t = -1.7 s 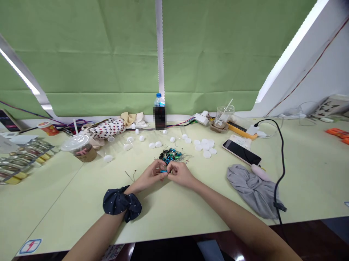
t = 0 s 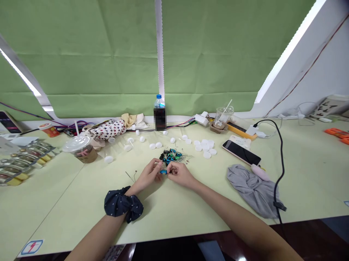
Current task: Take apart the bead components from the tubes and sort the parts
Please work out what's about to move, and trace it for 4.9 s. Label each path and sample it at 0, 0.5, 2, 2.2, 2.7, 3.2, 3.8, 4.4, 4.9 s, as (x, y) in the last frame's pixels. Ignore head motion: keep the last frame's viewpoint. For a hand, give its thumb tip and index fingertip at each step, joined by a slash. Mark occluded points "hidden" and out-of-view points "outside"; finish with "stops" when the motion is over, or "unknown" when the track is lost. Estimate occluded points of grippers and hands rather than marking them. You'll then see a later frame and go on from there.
blue metallic bead component: (164, 172) (163, 173) (164, 174) (165, 174) (166, 172) (158, 168) (157, 159) stops
left hand: (163, 165)/(164, 165) (164, 167)/(166, 168) (169, 177)/(170, 174) (168, 176)/(171, 174) (167, 173)/(172, 171) (157, 172)/(163, 168) (171, 163)/(174, 164) (168, 165)/(171, 161) (167, 166)/(170, 162)
right hand: (170, 176)/(169, 174) (169, 176)/(169, 174) (191, 158)/(191, 157) (196, 162)/(196, 160) (180, 163)/(180, 160) (180, 164)/(178, 165) (181, 151)/(177, 152) (173, 162)/(169, 166) (172, 166)/(168, 167)

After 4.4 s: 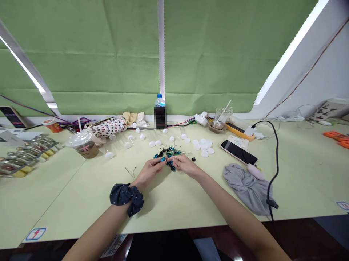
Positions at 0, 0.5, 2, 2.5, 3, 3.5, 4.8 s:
right hand: (171, 159)/(167, 163) (170, 163)/(167, 164) (170, 162)/(167, 166) (169, 166)/(173, 167) (167, 164)/(170, 166) (167, 162)/(173, 162) (166, 162)/(166, 165)

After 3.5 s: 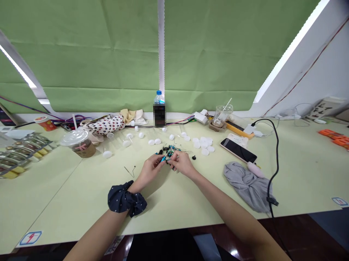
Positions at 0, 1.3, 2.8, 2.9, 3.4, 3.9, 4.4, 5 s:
blue metallic bead component: (163, 159) (163, 158) (162, 158) (160, 158) (149, 157) (140, 157) (156, 161) (157, 157)
left hand: (165, 161)/(167, 158) (165, 161)/(166, 158) (164, 160)/(164, 157) (163, 160)/(164, 156) (155, 155)/(155, 158) (146, 156)/(144, 157) (160, 163)/(162, 159) (162, 161)/(162, 154)
right hand: (167, 161)/(174, 161) (167, 161)/(166, 164) (168, 160)/(166, 162) (168, 160)/(166, 161) (173, 157)/(169, 159) (182, 152)/(181, 155) (183, 160)/(182, 162) (183, 155)/(181, 157)

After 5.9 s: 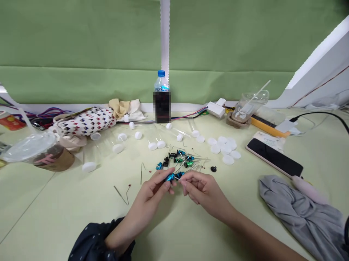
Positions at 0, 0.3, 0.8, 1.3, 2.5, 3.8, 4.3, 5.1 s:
blue metallic bead component: (171, 177) (173, 181) (172, 181) (176, 188) (179, 192) (168, 179) (159, 173) (145, 171)
thin bent metal wire: (177, 178) (180, 180) (180, 180) (183, 184) (187, 179) (189, 172) (201, 170) hidden
left hand: (170, 183)/(177, 169) (176, 187)/(180, 174) (174, 189)/(179, 174) (177, 196)/(183, 177) (180, 198)/(187, 181) (170, 186)/(173, 170) (161, 178)/(166, 169) (149, 171)/(150, 168)
right hand: (182, 183)/(180, 187) (184, 184)/(182, 186) (184, 184)/(182, 187) (185, 187)/(183, 200) (185, 189)/(191, 194) (190, 178)/(188, 180) (209, 175)/(209, 182) (194, 181)/(192, 184)

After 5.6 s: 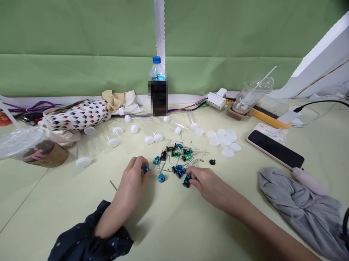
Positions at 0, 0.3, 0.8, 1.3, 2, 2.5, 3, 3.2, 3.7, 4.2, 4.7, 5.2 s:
blue metallic bead component: (187, 181) (183, 178) (171, 178) (172, 179) (172, 184) (172, 187) (171, 186) (174, 189) (171, 186) (175, 186) (171, 181) (169, 172)
left hand: (149, 170)/(148, 170) (159, 171)/(159, 168) (175, 187)/(176, 176) (175, 187)/(175, 176) (175, 193)/(177, 178) (175, 196)/(179, 179) (173, 195)/(177, 178) (175, 197)/(179, 180) (172, 195)/(177, 177) (173, 195)/(180, 178) (170, 188)/(175, 173) (162, 179)/(172, 167)
right hand: (194, 179)/(188, 181) (191, 177)/(182, 176) (191, 173)/(183, 170) (183, 181)/(179, 188) (185, 180)/(185, 193) (184, 183)/(184, 190) (183, 184)/(179, 190) (183, 186)/(185, 191) (183, 185)/(179, 192) (182, 186)/(186, 188) (186, 181)/(178, 181) (191, 172)/(184, 170)

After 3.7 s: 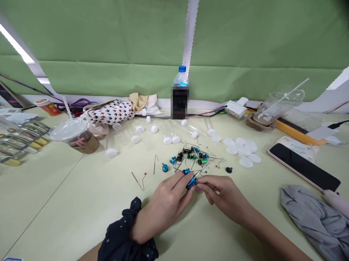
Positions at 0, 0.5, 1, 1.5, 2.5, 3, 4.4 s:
blue metallic bead component: (191, 183) (194, 183) (190, 178) (188, 170) (171, 159) (165, 158) (172, 163)
blue metallic bead component: hidden hidden hidden hidden (179, 175) (179, 175) (186, 169)
thin bent metal wire: (201, 172) (203, 172) (198, 175) (204, 170) (208, 165) (205, 177) hidden
left hand: (191, 191)/(197, 176) (191, 192)/(199, 177) (189, 185)/(195, 172) (181, 176)/(191, 166) (170, 163)/(174, 157) (164, 160)/(165, 156) (188, 176)/(191, 168)
right hand: (201, 185)/(196, 191) (199, 185)/(203, 188) (204, 181)/(195, 181) (208, 174)/(200, 172) (210, 163)/(207, 170) (212, 163)/(213, 161) (210, 180)/(204, 172)

